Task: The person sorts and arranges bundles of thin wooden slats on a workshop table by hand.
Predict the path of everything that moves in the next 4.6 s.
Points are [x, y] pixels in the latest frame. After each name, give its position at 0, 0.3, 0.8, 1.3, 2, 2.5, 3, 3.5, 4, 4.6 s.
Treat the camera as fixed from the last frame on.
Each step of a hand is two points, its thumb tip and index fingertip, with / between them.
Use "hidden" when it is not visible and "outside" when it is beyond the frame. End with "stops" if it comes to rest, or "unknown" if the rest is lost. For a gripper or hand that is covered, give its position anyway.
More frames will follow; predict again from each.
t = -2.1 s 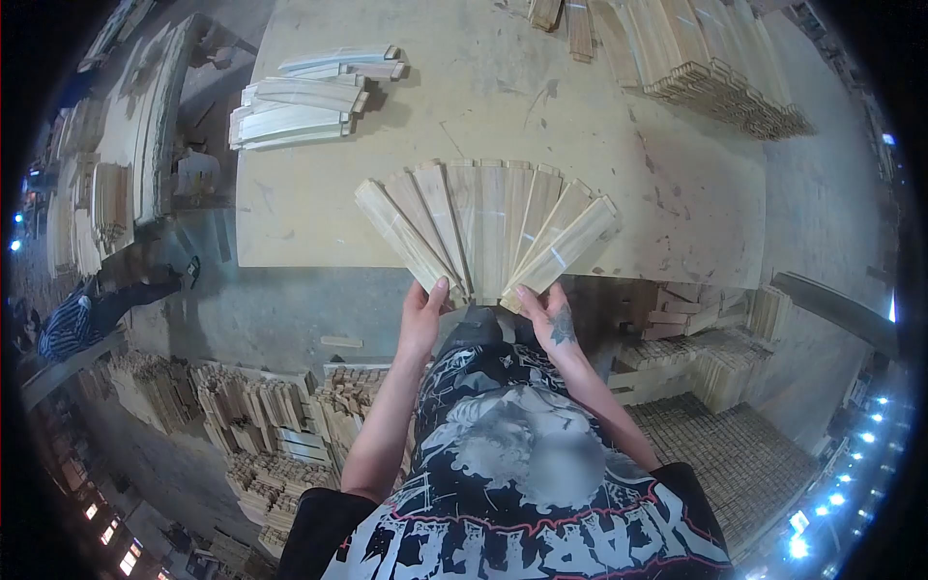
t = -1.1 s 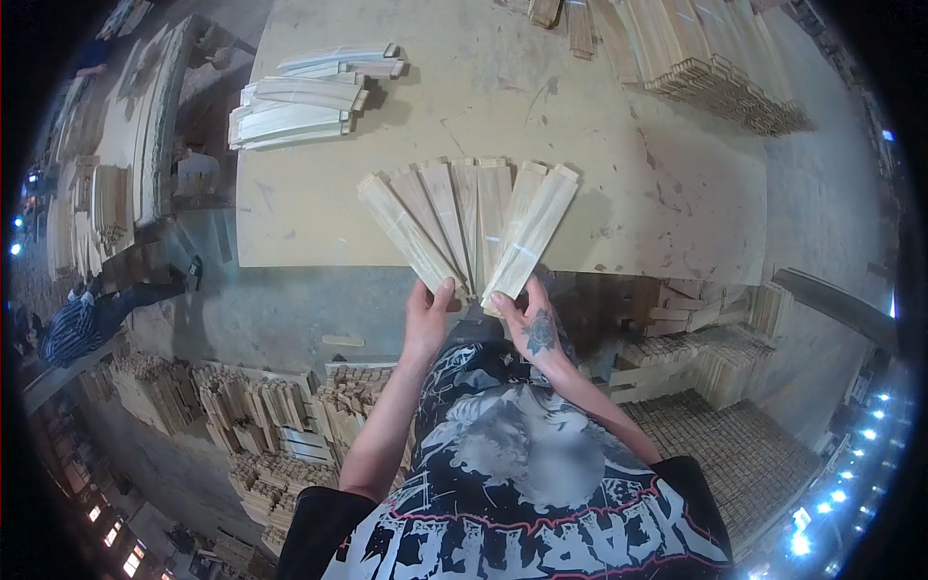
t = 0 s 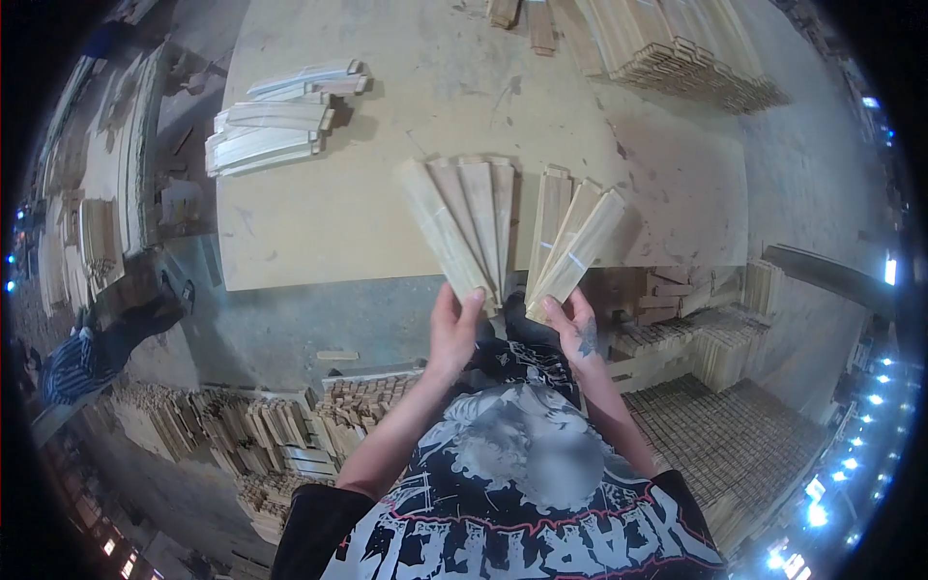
bundle of pale wooden slats: [508, 232] [545, 242] [554, 251] [561, 253] [567, 274] [586, 325] [357, 339] [164, 329] [170, 244] [179, 111]
left hand: [476, 291]/[473, 279] [524, 304]/[509, 291] [538, 318]/[532, 285] [527, 237]/[601, 229] [518, 274]/[587, 238] [567, 388]/[565, 300] [381, 433]/[307, 341] [143, 388]/[160, 334] [167, 295]/[161, 240] [151, 141]/[184, 122]
right hand: [547, 299]/[549, 279] [554, 309]/[560, 283] [573, 302]/[588, 268] [543, 305]/[603, 262] [588, 318]/[616, 258] [641, 319]/[652, 228] [341, 403]/[328, 326] [152, 383]/[141, 317] [153, 261]/[169, 223] [157, 169]/[208, 138]

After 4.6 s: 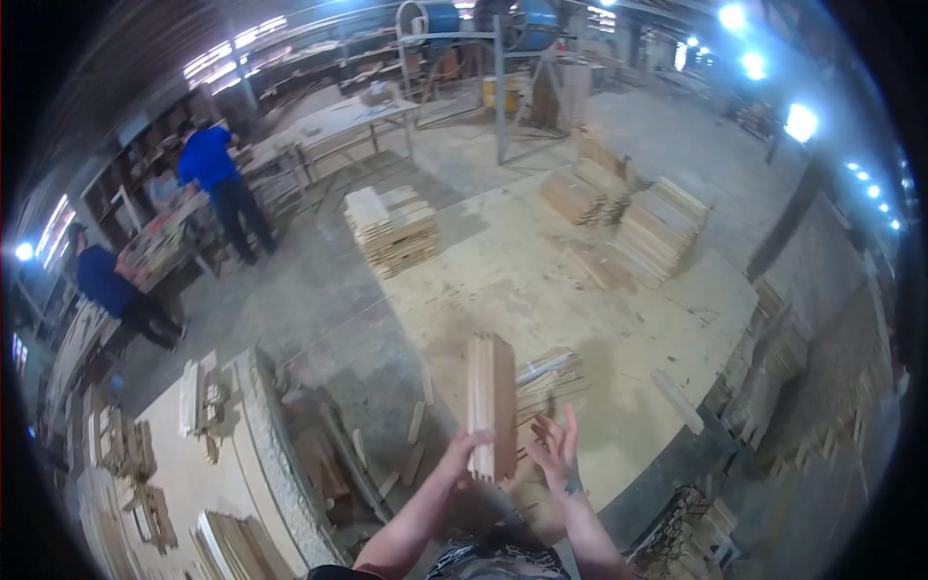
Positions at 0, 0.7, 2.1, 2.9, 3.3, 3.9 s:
bundle of pale wooden slats: [492, 406] [409, 186] [396, 205] stops
pinkish wooden slat: [677, 402] [677, 402] [677, 402] [683, 401] [671, 375] [679, 374]
left hand: [490, 433]/[492, 417] [429, 190]/[401, 188] [626, 433]/[622, 411] [689, 395]/[678, 399] [680, 369]/[673, 375] [678, 269]/[660, 258]
right hand: [529, 449]/[571, 410] [563, 469]/[606, 461] outside [756, 476]/[749, 476] [766, 366]/[763, 354] [752, 295]/[748, 291]

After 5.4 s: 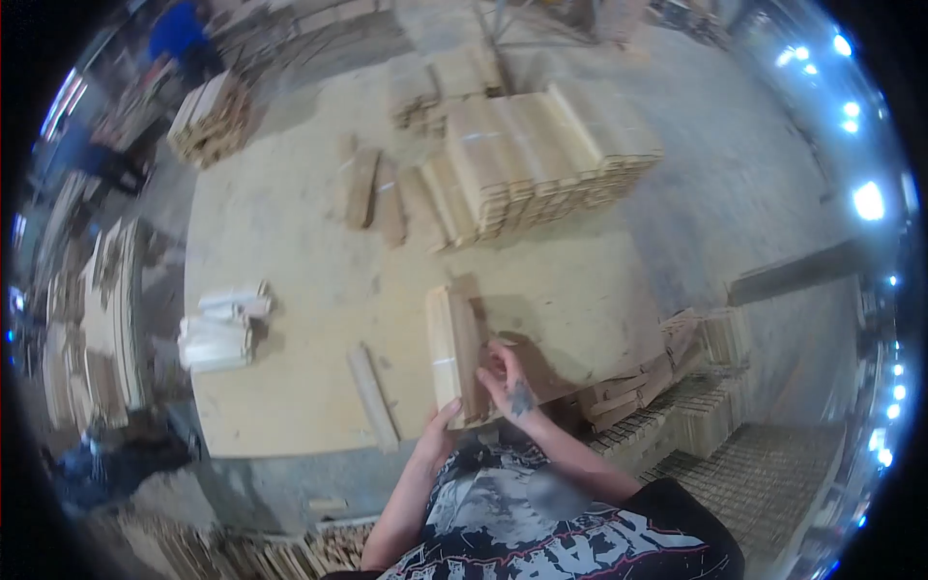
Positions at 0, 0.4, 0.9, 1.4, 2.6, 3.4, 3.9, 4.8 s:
bundle of mixed-tone wooden slats: [455, 355] [443, 366] [447, 367] [456, 366] [440, 371] [426, 372] stops
tan wooden slat: hidden hidden [488, 349] [534, 347] stops
beige wooden slat: hidden [402, 369] [388, 374] [321, 393] [313, 400] stops
left hand: [453, 400]/[459, 390] [437, 404]/[441, 393] [422, 407]/[401, 410] [352, 416]/[322, 411] [415, 384]/[403, 371] [448, 365]/[439, 356] [469, 365]/[451, 354] [471, 371]/[452, 349]
right hand: [482, 371]/[489, 350] [465, 384]/[466, 380] [482, 379]/[490, 370] [529, 362]/[537, 357] [530, 379]/[542, 343] [533, 381]/[543, 344] [533, 383]/[543, 344] [499, 391]/[499, 362]

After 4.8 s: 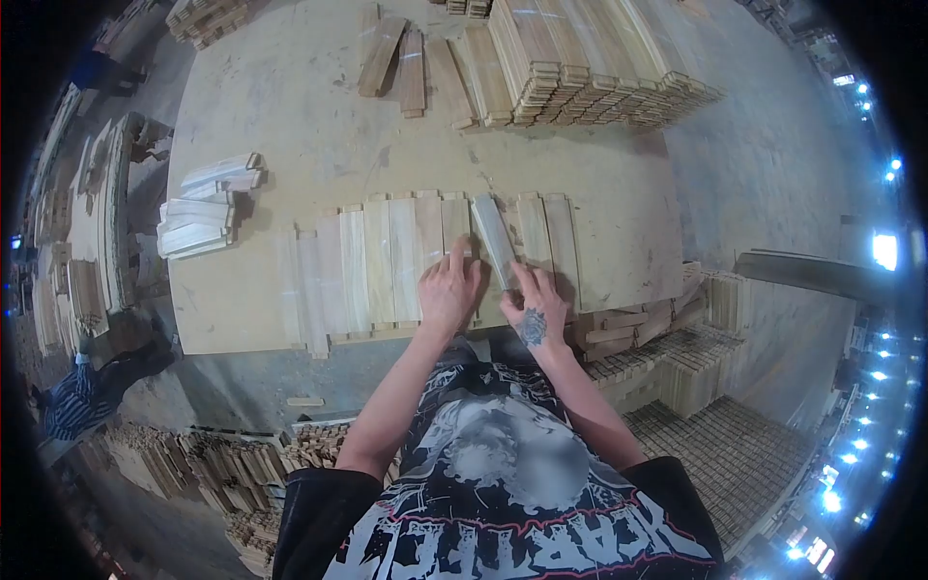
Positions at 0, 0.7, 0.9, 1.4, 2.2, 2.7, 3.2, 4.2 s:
pinkish wooden slat: [312, 293] [312, 293] [312, 293] [309, 293] [325, 317] [320, 308] stops
grey-white wooden slat: [494, 244] [540, 257] [524, 266] [524, 266] [517, 278] [485, 279] stops
tan wooden slat: [563, 252] [563, 252] [566, 250] [580, 251] [536, 267] [513, 271] stops
beige wooden slat: [290, 286] [290, 286] [290, 286] [288, 281] [308, 303] [306, 308] [306, 308] [274, 300]
left hand: [481, 267]/[463, 239] [465, 266]/[449, 239] [343, 265]/[321, 252] [290, 278]/[279, 275] [314, 308]/[297, 303] [372, 394]/[366, 379] [361, 383]/[359, 385] [272, 326]/[267, 311]
right hand: [510, 296]/[515, 262] [552, 284]/[557, 263] [554, 282]/[568, 261] [589, 274]/[596, 254] [564, 289]/[567, 264] [523, 363]/[522, 351] [559, 328]/[555, 329] [514, 333]/[507, 336]

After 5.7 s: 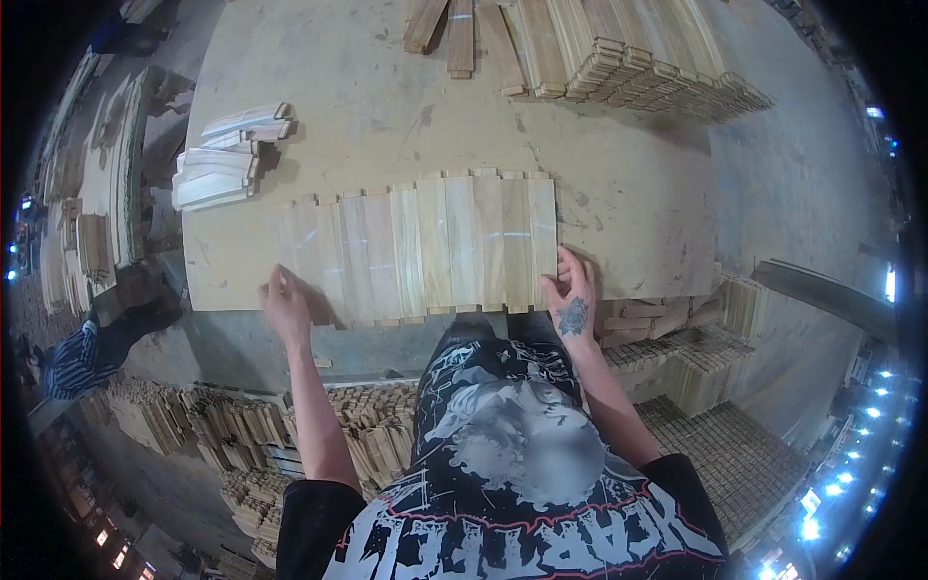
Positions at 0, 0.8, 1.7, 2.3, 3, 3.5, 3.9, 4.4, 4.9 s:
bundle of mixed-tone wooden slats: [432, 246] [417, 251] [518, 239] [518, 239] [502, 243] stops
grey-white wooden slat: [516, 241] [587, 240] stops
tan wooden slat: [542, 241] [613, 239] stops
light brown wooden slat: [500, 51] [500, 51] [500, 51] [477, 122] [459, 239] [478, 231] stops
olive-tan wooden slat: hidden [519, 45] [519, 45] [519, 45] [519, 45] [519, 45] [521, 35] [460, 125] [426, 225]
left hand: [290, 282]/[278, 267] [418, 320]/[434, 325] [494, 117]/[486, 120] [455, 151]/[472, 149] [450, 294]/[440, 265] [544, 118]/[518, 93] [498, 77]/[486, 75] [443, 185]/[424, 160] [429, 256]/[402, 236]
right hand: [543, 282]/[560, 251] [408, 221]/[396, 189] [597, 244]/[607, 218] [631, 244]/[635, 228] [624, 228]/[622, 216] stops

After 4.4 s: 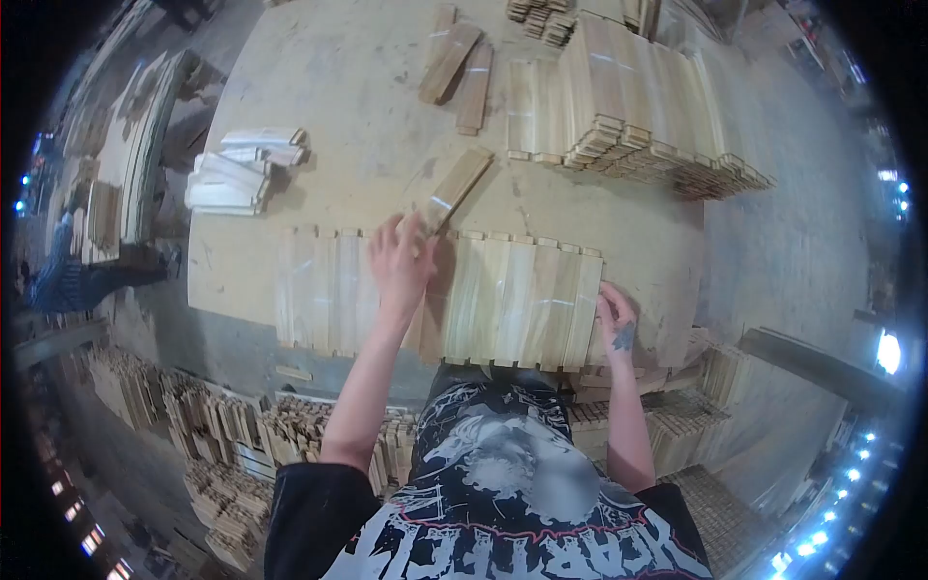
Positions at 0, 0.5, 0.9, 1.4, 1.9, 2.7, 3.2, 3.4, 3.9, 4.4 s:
olive-tan wooden slat: [454, 188] [410, 277] [415, 288] [429, 288] [429, 288] [429, 288] [429, 288] [429, 288] [429, 288] hidden
cream wooden slat: [548, 110] [548, 110] [548, 110] [548, 110] [540, 99] [523, 202] [621, 324] [610, 317] stops
honey-brown wooden slat: hidden hidden hidden hidden hidden [550, 112] [550, 112] [550, 112] [550, 112] [543, 91]
left hand: [433, 241]/[418, 215] [411, 303]/[389, 282] [421, 314]/[400, 293] [536, 179]/[517, 141] [529, 142]/[517, 129] [530, 253]/[507, 231] [516, 328]/[509, 299] [494, 294]/[487, 267] [549, 177]/[538, 136] [538, 151]/[538, 111]
right hand: [600, 298]/[602, 284] [601, 301]/[604, 285] [603, 306]/[604, 293] [605, 324]/[608, 310] [602, 325]/[607, 310] [604, 327]/[611, 311] [614, 342]/[631, 318] stops

